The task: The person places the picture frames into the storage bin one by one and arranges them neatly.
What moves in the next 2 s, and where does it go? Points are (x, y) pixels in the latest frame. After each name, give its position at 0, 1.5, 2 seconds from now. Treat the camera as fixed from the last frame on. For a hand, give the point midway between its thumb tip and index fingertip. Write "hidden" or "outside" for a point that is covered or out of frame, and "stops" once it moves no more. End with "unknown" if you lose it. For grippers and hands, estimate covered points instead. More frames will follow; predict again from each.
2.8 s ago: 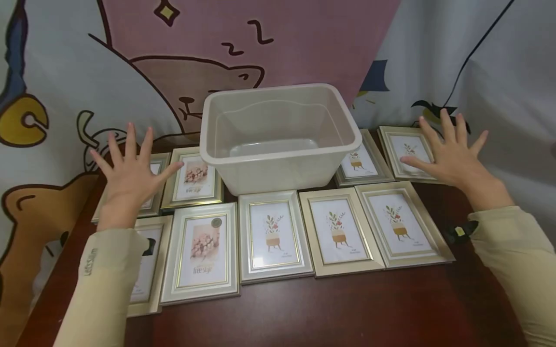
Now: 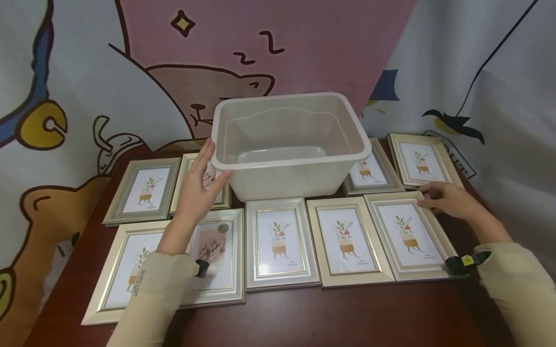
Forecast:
champagne picture frame with plant print: (410, 235) (443, 186) hidden
right hand: (426, 197) (512, 140) unknown

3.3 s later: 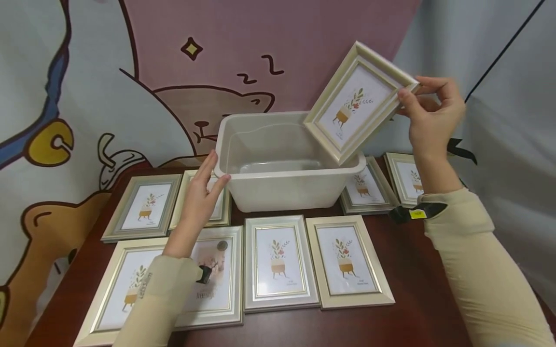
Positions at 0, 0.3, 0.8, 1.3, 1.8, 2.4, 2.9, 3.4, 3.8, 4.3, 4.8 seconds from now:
champagne picture frame with plant print: (356, 104) (347, 119) (338, 136) (339, 144) stops
right hand: (415, 84) (398, 102) (376, 123) (364, 137) (361, 145) (359, 147) (362, 151) (367, 154) (376, 171) (370, 203) (366, 222)

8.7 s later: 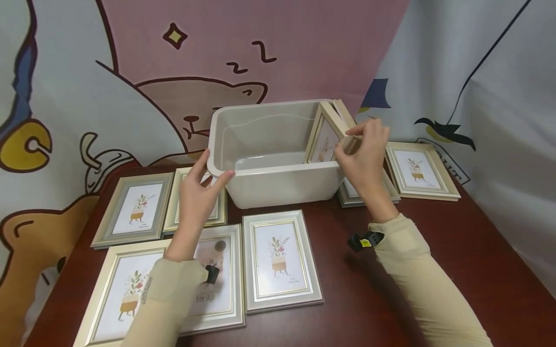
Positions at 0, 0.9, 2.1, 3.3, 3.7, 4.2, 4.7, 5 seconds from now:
white picture frame with gold trim: (280, 259) (280, 259) (280, 259) (283, 254) (292, 237) (308, 226) (320, 187) (325, 161)
right hand: (353, 135) (352, 144) (309, 210) (311, 210) (328, 195) (352, 180) (382, 145) (394, 124)

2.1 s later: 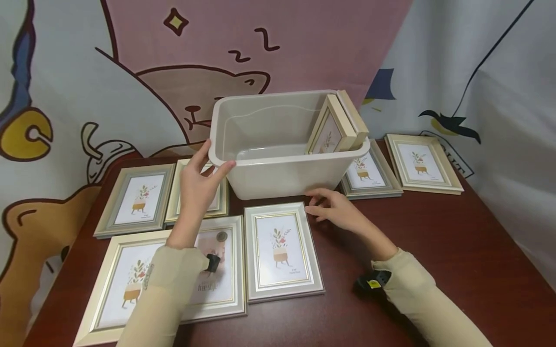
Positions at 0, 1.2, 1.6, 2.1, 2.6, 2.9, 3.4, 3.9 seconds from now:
white picture frame with gold trim: (281, 251) (285, 246) (295, 229) (311, 217) (324, 177) (331, 151) (336, 108) (341, 84)
right hand: (311, 203) (313, 202) (331, 187) (356, 173) (387, 136) (400, 115) (417, 85) (422, 71)

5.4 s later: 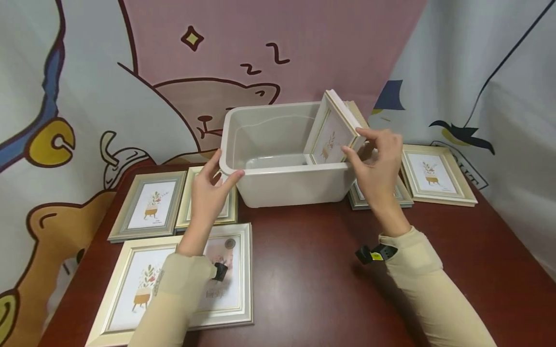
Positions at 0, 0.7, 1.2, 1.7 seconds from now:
right hand: (357, 136) (351, 144) (352, 142) (397, 140)

